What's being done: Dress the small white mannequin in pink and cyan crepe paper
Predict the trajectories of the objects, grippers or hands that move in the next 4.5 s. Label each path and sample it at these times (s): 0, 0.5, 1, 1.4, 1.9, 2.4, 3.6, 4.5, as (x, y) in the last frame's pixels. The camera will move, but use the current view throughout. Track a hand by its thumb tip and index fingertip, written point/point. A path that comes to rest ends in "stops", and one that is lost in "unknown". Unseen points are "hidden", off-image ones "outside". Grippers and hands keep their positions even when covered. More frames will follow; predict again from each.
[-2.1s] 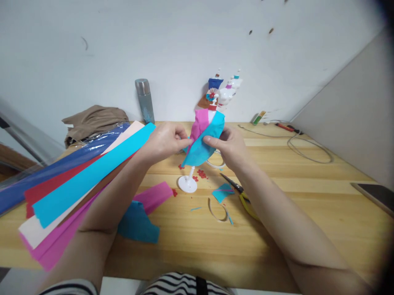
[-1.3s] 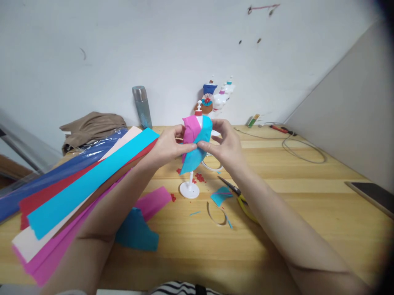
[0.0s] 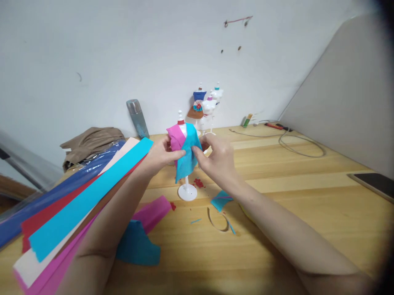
small white mannequin on stand: (185, 154) (183, 154) (185, 155) (186, 155) (184, 155) (182, 156) (178, 158) (185, 155)
pink crepe paper piece: (176, 137) (175, 136) (177, 137) (178, 138) (177, 137) (170, 139) (162, 147) (176, 138)
cyan crepe paper piece: (188, 153) (185, 153) (188, 156) (188, 156) (187, 155) (185, 155) (180, 158) (187, 154)
left hand: (188, 154)/(183, 143) (187, 152)/(183, 143) (190, 154)/(185, 144) (189, 155)/(186, 145) (189, 154)/(185, 146) (182, 158)/(182, 145) (174, 167)/(171, 151) (190, 155)/(185, 145)
right hand: (194, 147)/(201, 152) (190, 151)/(190, 150) (186, 151)/(197, 153) (189, 151)/(197, 152) (187, 152)/(197, 150) (192, 148)/(196, 148) (186, 155)/(186, 156) (188, 154)/(189, 153)

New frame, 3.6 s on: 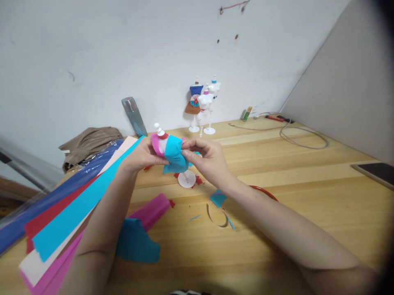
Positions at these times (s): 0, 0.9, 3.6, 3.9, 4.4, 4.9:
small white mannequin on stand: (174, 156) (181, 153) (197, 175) (196, 176) (189, 172) (185, 168)
pink crepe paper piece: (158, 145) (171, 135) (188, 162) (188, 161) (183, 159) (180, 158)
cyan crepe paper piece: (176, 156) (183, 151) (213, 189) (209, 189) (197, 181) (191, 173)
left hand: (170, 165)/(168, 149) (186, 153)/(181, 143) (183, 158)/(177, 154) (183, 160)/(176, 156) (177, 161)/(181, 158) (173, 153)/(175, 149)
right hand: (181, 152)/(182, 153) (184, 152)/(186, 150) (200, 158)/(192, 155) (200, 159)/(192, 156) (192, 159)/(187, 159) unknown

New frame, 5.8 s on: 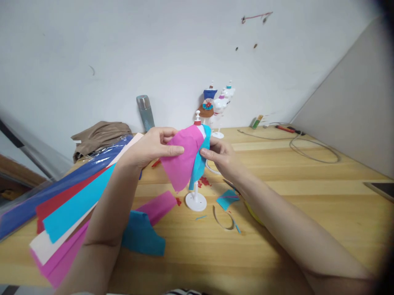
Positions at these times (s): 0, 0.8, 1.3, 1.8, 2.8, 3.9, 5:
pink crepe paper piece: (183, 156) (182, 157) (183, 159) (182, 158) (180, 161) (193, 152) (189, 142)
cyan crepe paper piece: (200, 161) (200, 163) (200, 165) (199, 167) (197, 167) (198, 170) (196, 154)
left hand: (188, 156)/(184, 147) (190, 146)/(177, 148) (190, 156)/(182, 150) (189, 155)/(181, 153) (186, 129)/(173, 142) (190, 150)/(191, 148) (186, 146)/(186, 128)
right hand: (197, 151)/(196, 149) (197, 153)/(193, 152) (198, 154)/(192, 151) (197, 155)/(191, 155) (196, 157)/(190, 154) (200, 156)/(195, 157) (192, 154)/(199, 155)

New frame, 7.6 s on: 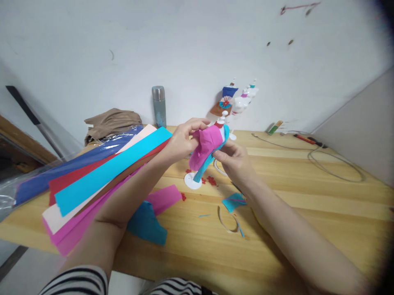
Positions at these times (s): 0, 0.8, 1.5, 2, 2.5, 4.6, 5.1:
pink crepe paper piece: (206, 145) (202, 146) (205, 143) (205, 143) (205, 142) (211, 134) (212, 130)
cyan crepe paper piece: (209, 160) (209, 159) (209, 159) (209, 159) (209, 159) (213, 151) (211, 151)
left hand: (200, 141)/(210, 136) (200, 150)/(204, 145) (195, 145)/(207, 144) (200, 146)/(204, 145) (203, 145)/(202, 140) (203, 139)/(204, 146) (211, 130)/(213, 124)
right hand: (210, 151)/(207, 146) (210, 152)/(207, 145) (212, 152)/(206, 145) (212, 151)/(207, 146) (213, 150)/(208, 147) (214, 141)/(212, 141) (210, 143)/(209, 140)

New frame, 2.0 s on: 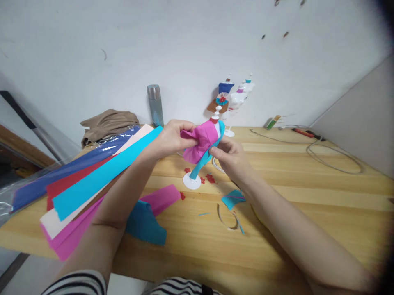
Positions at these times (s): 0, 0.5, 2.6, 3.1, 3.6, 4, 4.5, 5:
pink crepe paper piece: (201, 141) (201, 140) (207, 131) (208, 128) (208, 127) (210, 128) (210, 127) (204, 133)
cyan crepe paper piece: (206, 157) (206, 157) (209, 149) (208, 149) (209, 149) stops
left hand: (196, 144)/(200, 143) (199, 143)/(198, 138) (198, 137)/(200, 144) (207, 128)/(208, 122) (203, 128)/(208, 126) (202, 134)/(201, 134) (203, 130)/(205, 121) (202, 130)/(202, 121)
right hand: (208, 149)/(203, 144) (208, 148)/(204, 145) (209, 139)/(209, 139) (206, 141)/(206, 138) (207, 140)/(208, 139) stops

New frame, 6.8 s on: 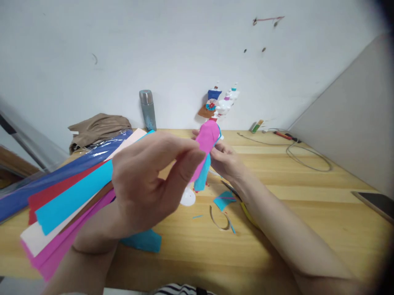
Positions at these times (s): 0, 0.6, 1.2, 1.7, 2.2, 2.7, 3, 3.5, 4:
small white mannequin on stand: (202, 157) (207, 146) (205, 148) (202, 150) (201, 148) (195, 148) (197, 153) (194, 163) (192, 158)
pink crepe paper piece: (206, 143) (203, 125) (200, 128) (198, 130) (196, 130) (193, 131) (193, 130) (184, 139) (183, 137)
cyan crepe paper piece: (203, 172) (218, 137) (214, 144) (207, 147) (205, 147) (200, 148) (200, 150) (194, 159) (196, 156)
left hand: (200, 151)/(208, 164) (206, 150)/(214, 148) (203, 147)/(201, 142) (203, 146)/(199, 142) (201, 147)/(199, 141) (196, 149)/(194, 144) (199, 150)/(195, 145) (198, 158)/(192, 150) (196, 158)/(188, 150)
right hand: (208, 149)/(199, 144) (210, 138)/(211, 136) (206, 141)/(207, 136) (203, 142)/(204, 138) (202, 144)/(201, 140) (197, 147)/(197, 142) (199, 146)/(200, 146) (192, 153)/(195, 154) (194, 155)/(194, 151)

